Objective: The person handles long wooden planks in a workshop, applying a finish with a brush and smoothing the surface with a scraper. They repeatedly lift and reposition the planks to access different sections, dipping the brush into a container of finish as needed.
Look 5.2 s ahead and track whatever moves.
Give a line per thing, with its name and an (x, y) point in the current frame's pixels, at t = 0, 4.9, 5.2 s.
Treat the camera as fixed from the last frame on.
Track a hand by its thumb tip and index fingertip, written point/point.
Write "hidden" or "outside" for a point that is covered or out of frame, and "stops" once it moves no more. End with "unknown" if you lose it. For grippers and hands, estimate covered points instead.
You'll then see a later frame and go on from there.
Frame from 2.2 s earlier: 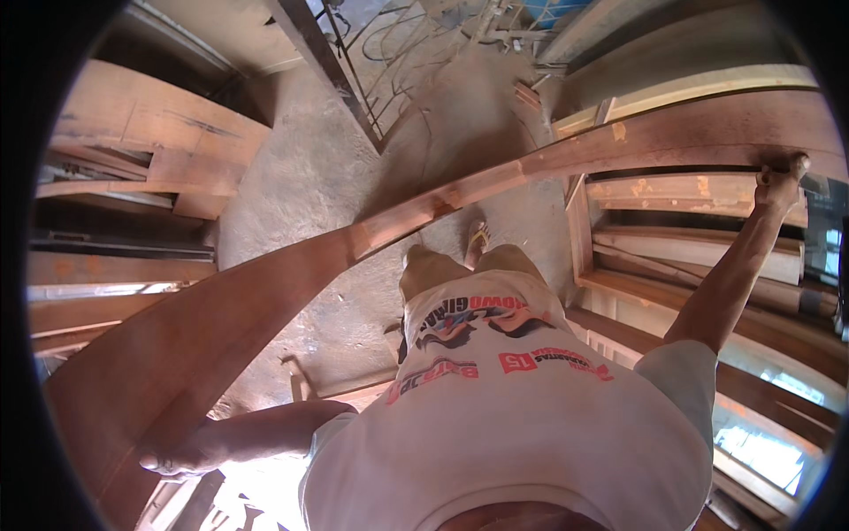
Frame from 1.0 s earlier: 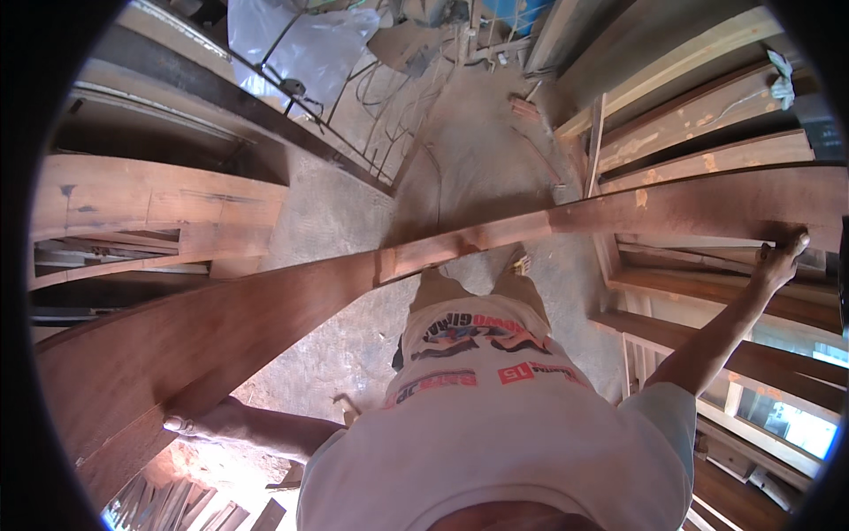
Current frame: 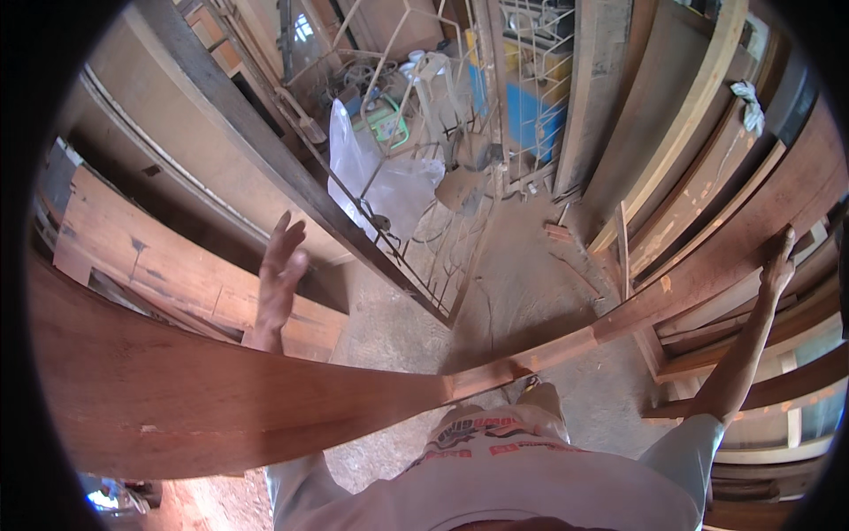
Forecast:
reddish wooden door frame: (511, 368) hidden (628, 317)

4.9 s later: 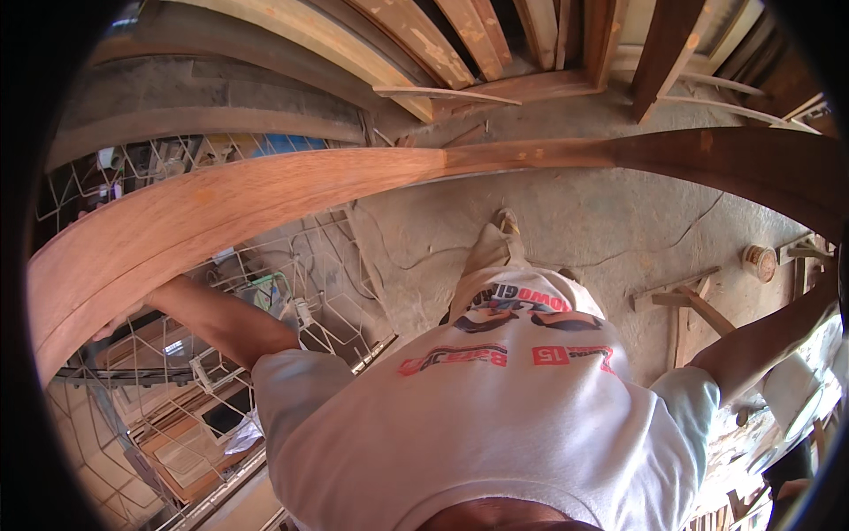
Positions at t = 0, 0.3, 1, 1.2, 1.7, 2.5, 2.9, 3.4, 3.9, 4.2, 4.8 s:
reddish wooden door frame: hidden (513, 149) (109, 142) (119, 103) (118, 91) (425, 35) (407, 7) hidden (154, 73) (175, 59) (194, 39)

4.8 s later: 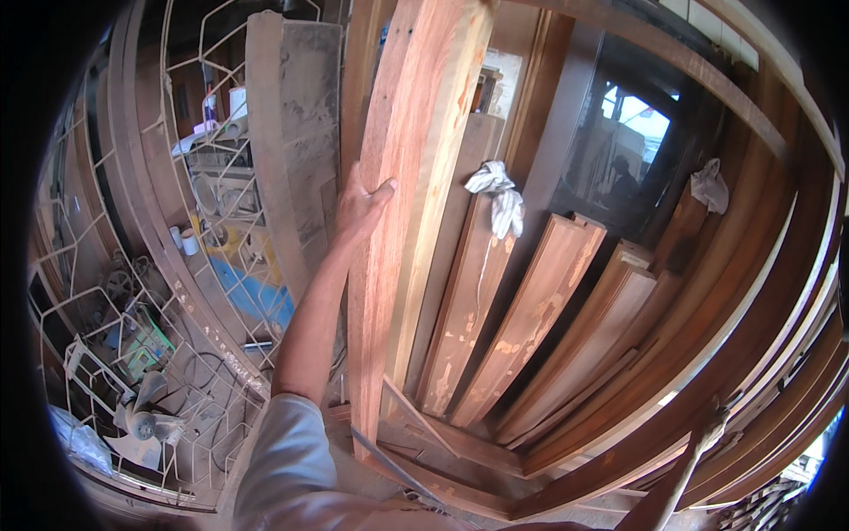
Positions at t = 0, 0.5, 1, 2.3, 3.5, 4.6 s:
reddish wooden door frame: (381, 239) (385, 242) (456, 254) stops
metal putty scraper: hidden hidden outside (672, 470) (624, 516) outside
left hand: (393, 183)/(355, 162) (398, 178)/(361, 160) (450, 449)/(447, 426) (494, 490)/(488, 481) (475, 510)/(463, 507) (445, 496)/(438, 497)
right hand: (717, 396)/(718, 409) (652, 468)/(659, 467) outside (665, 481)/(659, 480) (620, 526)/(611, 526) outside

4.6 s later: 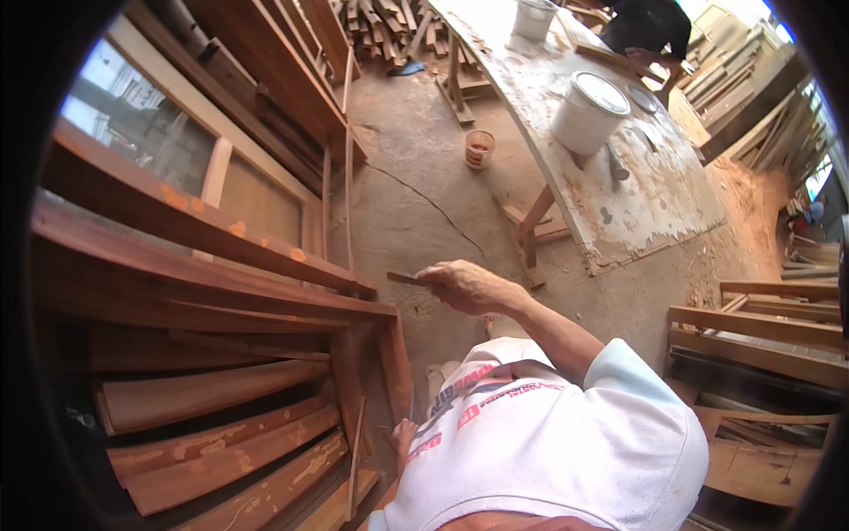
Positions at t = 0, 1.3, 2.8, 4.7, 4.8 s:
metal putty scraper: (409, 279) (609, 94) hidden (635, 129) (639, 135)
white bucket lid: (600, 93) (601, 95) (628, 163) stops
left hand: (405, 417)/(411, 419) (434, 369)/(432, 375) (425, 338)/(419, 342) (303, 335)/(291, 352) (294, 335)/(282, 355)
right hand: (433, 291)/(423, 286) (613, 114)/(618, 115) (596, 113)/(597, 114) (617, 115)/(626, 125) (613, 113)/(622, 123)

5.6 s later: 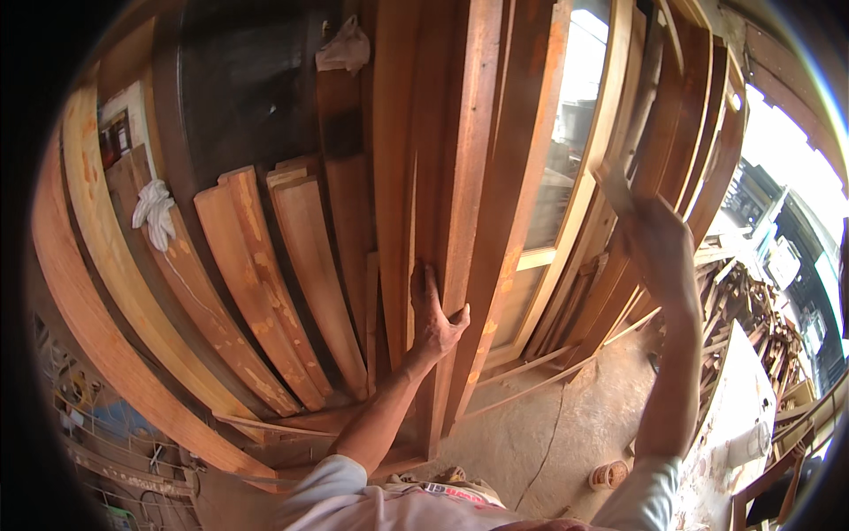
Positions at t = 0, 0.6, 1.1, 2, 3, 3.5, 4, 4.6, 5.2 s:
metal putty scraper: (616, 189) (509, 92) (493, 106) (496, 75) (509, 48) (500, 83) (512, 46) (496, 83) (497, 396)
left hand: (463, 307)/(425, 266) (469, 311)/(430, 270) (469, 310)/(434, 269) (468, 312)/(431, 272) (467, 309)/(433, 270) (465, 308)/(430, 270) (466, 309)/(431, 270) (470, 309)/(434, 267) (464, 274)/(415, 224)
right hand: (631, 214)/(627, 224) (533, 126)/(512, 88) (530, 140)/(501, 103) (534, 117)/(501, 80) (532, 88)/(518, 54) (525, 103)/(511, 71) (525, 92)/(515, 51) (518, 121)/(505, 87) (497, 400)/(496, 390)

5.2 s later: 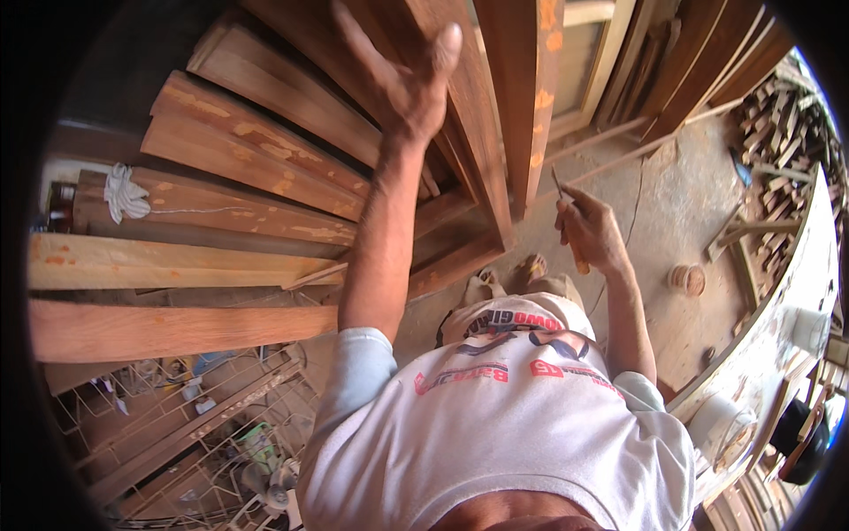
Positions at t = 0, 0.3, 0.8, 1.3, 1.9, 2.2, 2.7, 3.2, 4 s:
metal putty scraper: (562, 196) (544, 251) (551, 251) (567, 286) (500, 310) (416, 312) (156, 311) (64, 339) (67, 350)
left hand: (455, 36)/(346, 0) (433, 10)/outside (375, 20)/(353, 3) (434, 79)/(408, 47) (390, 404)/(383, 402) (331, 367)/(317, 366) (164, 324)/(139, 338) (165, 322)/(143, 317) (166, 320)/(143, 318)
right hand: (563, 203)/(560, 186) (547, 261)/(544, 250) (555, 260)/(549, 252) (565, 295)/(556, 291) (503, 320)/(497, 320) (418, 326)/(411, 322) (170, 322)/(158, 311) (69, 330)/(64, 345) (72, 352)/(67, 352)

